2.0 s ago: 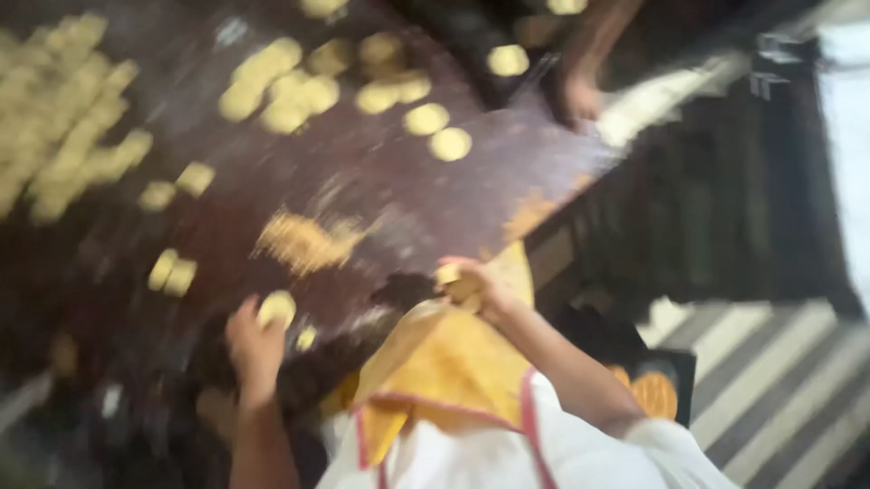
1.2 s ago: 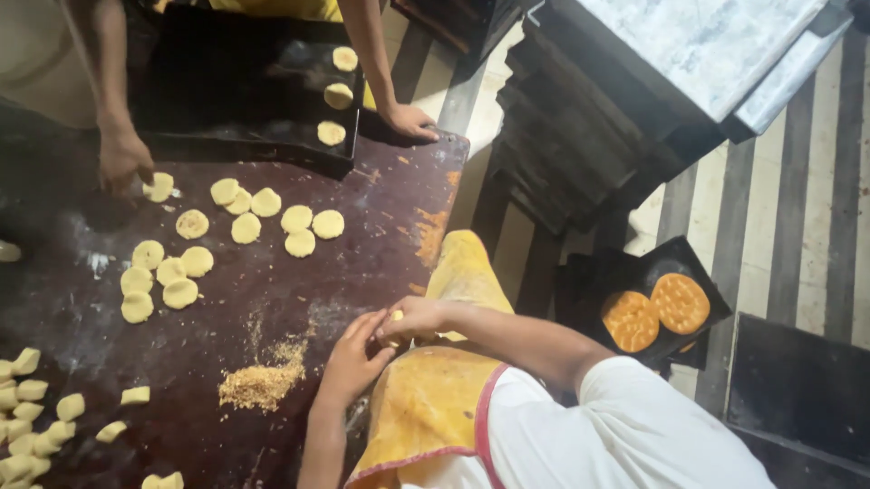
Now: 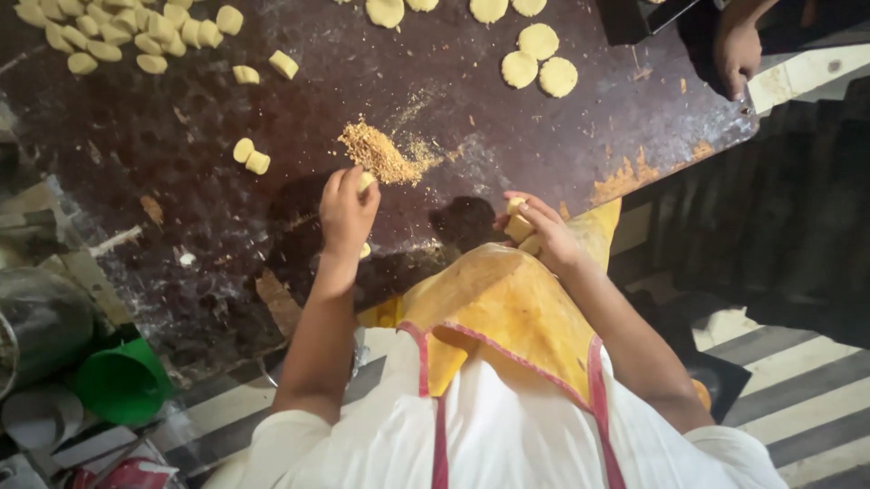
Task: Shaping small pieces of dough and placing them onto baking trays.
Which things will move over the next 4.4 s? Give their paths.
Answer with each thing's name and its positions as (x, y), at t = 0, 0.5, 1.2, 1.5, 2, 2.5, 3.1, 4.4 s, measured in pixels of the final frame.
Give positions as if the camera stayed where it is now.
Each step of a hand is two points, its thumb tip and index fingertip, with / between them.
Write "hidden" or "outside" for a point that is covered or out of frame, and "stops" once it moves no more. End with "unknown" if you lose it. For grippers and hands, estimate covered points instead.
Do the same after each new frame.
yellow dough piece: (364, 181) (360, 192) (355, 207) (365, 203) (533, 106) stops
yellow dough piece: hidden hidden hidden hidden (532, 206) (394, 173) (350, 208) (364, 200)
left hand: (374, 183)/(362, 167) (351, 159)/(315, 136) (328, 164)/(314, 153) (375, 207)/(363, 200) (527, 210)/(526, 173) (405, 180)/(400, 166) (355, 211)/(340, 192) (377, 208)/(359, 201)
right hand: (521, 208)/(505, 198) (524, 211)/(513, 201) (537, 200)/(522, 195) (536, 204)/(521, 204) (538, 207)/(521, 204) (517, 220)/(507, 215) (524, 224)/(517, 206) (536, 209)/(526, 197)

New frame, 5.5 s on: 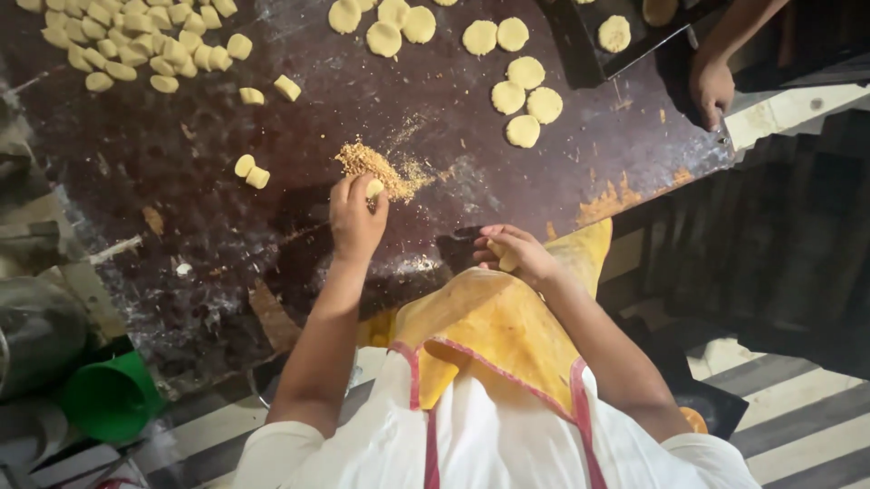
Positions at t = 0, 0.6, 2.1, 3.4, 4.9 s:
yellow dough piece: (374, 189) (341, 219) (487, 163) (514, 34) hidden
yellow dough piece: hidden hidden (512, 221) (341, 218) (409, 214)
yellow dough piece: hidden hidden hidden (490, 243) (505, 230)
left hand: (384, 192)/(370, 176) (327, 189)/(305, 171) (483, 159)/(490, 146) (353, 223)/(336, 204) (402, 217)/(398, 199)
right hand: (494, 234)/(485, 231) (497, 236)/(495, 229) (519, 214)/(503, 218) (493, 226)/(482, 225) (509, 219)/(498, 214)

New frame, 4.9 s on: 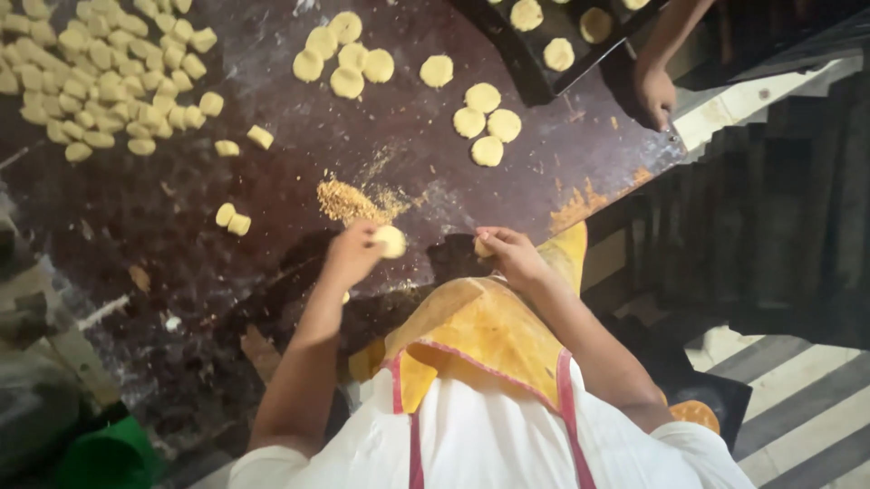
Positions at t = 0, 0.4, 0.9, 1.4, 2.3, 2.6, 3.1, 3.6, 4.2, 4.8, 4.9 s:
yellow dough piece: (389, 242) (473, 66) hidden hidden hidden hidden hidden hidden hidden hidden hidden
yellow dough piece: (483, 246) (487, 244) (369, 214) (337, 239) (332, 251) (328, 252) (438, 238) (432, 64) stops
yellow dough piece: (239, 224) (239, 224) (239, 224) (239, 224) (239, 224) (239, 224) (239, 224) (239, 224) (239, 247) (248, 262) (250, 263)
left hand: (382, 246)/(376, 229) (455, 165)/(447, 141) (384, 218)/(372, 206) (344, 235)/(329, 225) (308, 205)/(276, 190) (316, 240)/(299, 229) (428, 237)/(438, 225) (283, 215)/(242, 200) (250, 240)/(218, 239) (265, 258)/(233, 254) (262, 258)/(240, 252)
right hand: (486, 235)/(475, 231) (492, 234)/(485, 226) (477, 212)/(482, 194) (494, 204)/(491, 197) (495, 202)/(491, 195) (496, 202)/(493, 196) (495, 204)/(491, 198) (435, 194)/(432, 187) (229, 166)/(205, 143) (227, 217)/(218, 213) (218, 213)/(213, 202)

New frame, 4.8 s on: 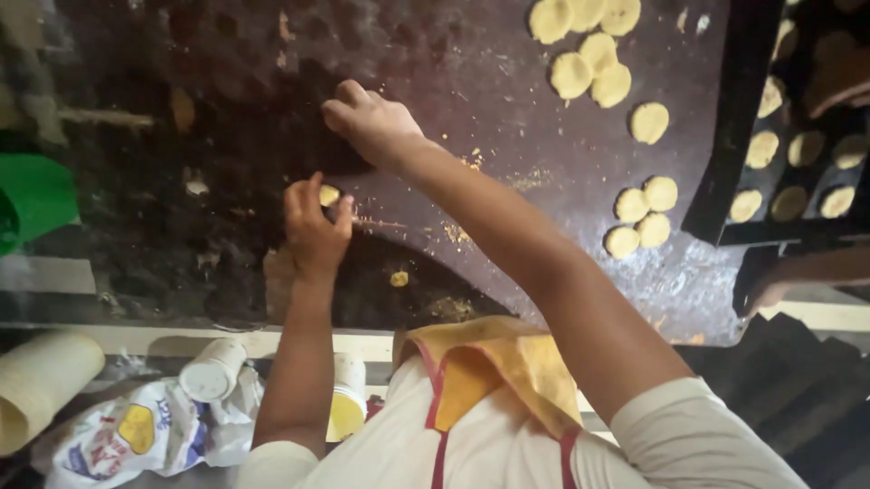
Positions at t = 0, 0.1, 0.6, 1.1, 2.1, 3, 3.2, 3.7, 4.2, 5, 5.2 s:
yellow dough piece: (328, 196) (330, 198) (465, 205) (412, 241) (401, 228) (663, 162) (663, 162) (663, 162) (663, 162) hidden hidden
yellow dough piece: (337, 123) (337, 124) (583, 286) (568, 322) (578, 346) (525, 289) (512, 275) (438, 252) (431, 248) (420, 241) (436, 240)
yellow dough piece: hidden hidden (579, 310) (558, 343) (564, 360) hidden hidden (535, 331) (545, 330) (569, 332) (573, 327)
yellow dough piece: hidden hidden (574, 318) (564, 331) (545, 357) hidden hidden hidden hidden (550, 337) (552, 334)
left hand: (347, 200)/(316, 174) (344, 198)/(324, 177) (466, 217)/(467, 195) (418, 222)/(400, 189) (406, 222)/(396, 207) (537, 351)/(559, 332) (506, 276)/(516, 263) (439, 246)/(437, 228) (446, 193)/(425, 146) (416, 219)/(404, 196) (430, 235)/(418, 223)
right hand: (334, 127)/(326, 114) (337, 129)/(336, 107) (591, 291)/(579, 279) (582, 317)/(560, 311) (590, 347)/(573, 327) (543, 323)/(535, 299) (537, 318)/(528, 296) (538, 326)/(532, 312) (559, 315)/(535, 315) (574, 323)/(567, 316) (578, 324)/(568, 310)

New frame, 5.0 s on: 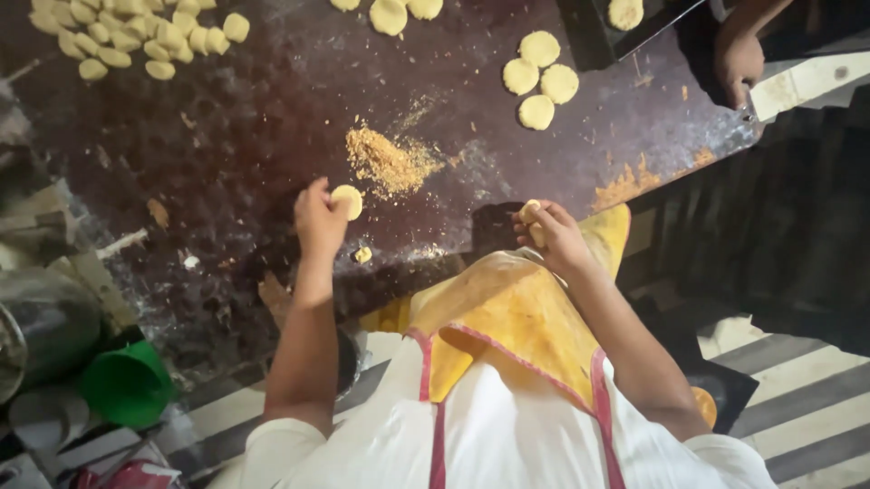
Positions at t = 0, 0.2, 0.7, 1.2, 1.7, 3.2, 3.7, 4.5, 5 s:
yellow dough piece: (345, 202) (354, 193) (490, 21) (490, 21) (490, 21) hidden hidden hidden hidden
yellow dough piece: (530, 212) (532, 206) (515, 213) (360, 154) (348, 200) (417, 193) outside hidden hidden
yellow dough piece: (537, 235) (539, 232) (533, 230) (527, 227) (522, 225) (560, 205) (474, 204) (345, 203) (352, 202)
left hand: (338, 189)/(322, 178) (359, 197)/(344, 192) (482, 163)/(478, 131) (371, 158)/(354, 137) (360, 203)/(343, 191) (411, 192)/(409, 164) (493, 226)/(493, 181) (354, 206)/(336, 190) (342, 149)/(300, 127)
right hand: (534, 203)/(530, 203) (539, 202)/(529, 197) (519, 209)/(512, 201) (497, 215)/(489, 206) (516, 214)/(507, 205) (570, 190)/(557, 183) (495, 204)/(488, 187) (529, 178)/(522, 170) (527, 172)/(522, 165)

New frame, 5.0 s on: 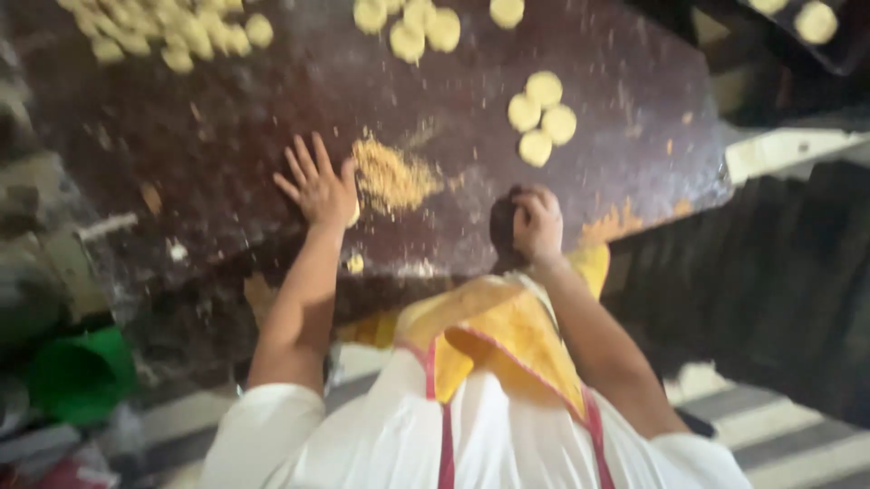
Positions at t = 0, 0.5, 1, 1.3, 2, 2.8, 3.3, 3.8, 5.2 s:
yellow dough piece: (351, 213) (342, 213) (451, 212) (483, 52) stops
handful of dough pieces: hidden hidden hidden hidden outside outside (280, 135) (384, 207) (502, 251)
left hand: (349, 162)/(311, 137) (316, 172)/(315, 168) (446, 207)/(454, 192) (444, 158)/(440, 140) (186, 104)/(158, 96) (183, 81)/(168, 65) (275, 179)/(248, 160) (329, 203)/(288, 168) (301, 166)/(291, 154)
right hand: (522, 205)/(518, 198) (523, 209)/(519, 202) (524, 209)/(519, 201) (522, 209)/(516, 201) (301, 5)/outside (208, 5)/outside (271, 122)/(258, 127) (379, 174)/(347, 178) (528, 232)/(503, 215)

